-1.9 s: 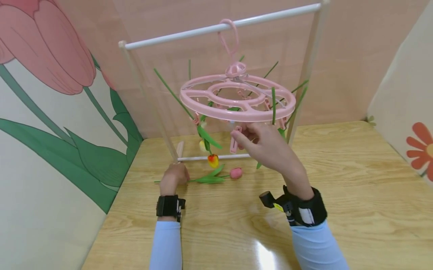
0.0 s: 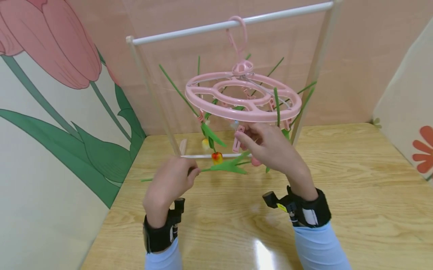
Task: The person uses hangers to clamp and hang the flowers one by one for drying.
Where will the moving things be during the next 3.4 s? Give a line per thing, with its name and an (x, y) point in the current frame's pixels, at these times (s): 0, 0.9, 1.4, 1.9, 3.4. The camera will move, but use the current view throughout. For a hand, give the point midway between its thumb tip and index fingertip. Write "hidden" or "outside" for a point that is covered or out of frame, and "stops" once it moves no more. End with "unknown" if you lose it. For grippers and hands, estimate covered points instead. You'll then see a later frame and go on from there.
pink artificial tulip with green stem: (212, 168) (218, 155) (225, 150) (226, 150) (228, 143)
left hand: (211, 174) (219, 154) (225, 148) (227, 145) (232, 138)

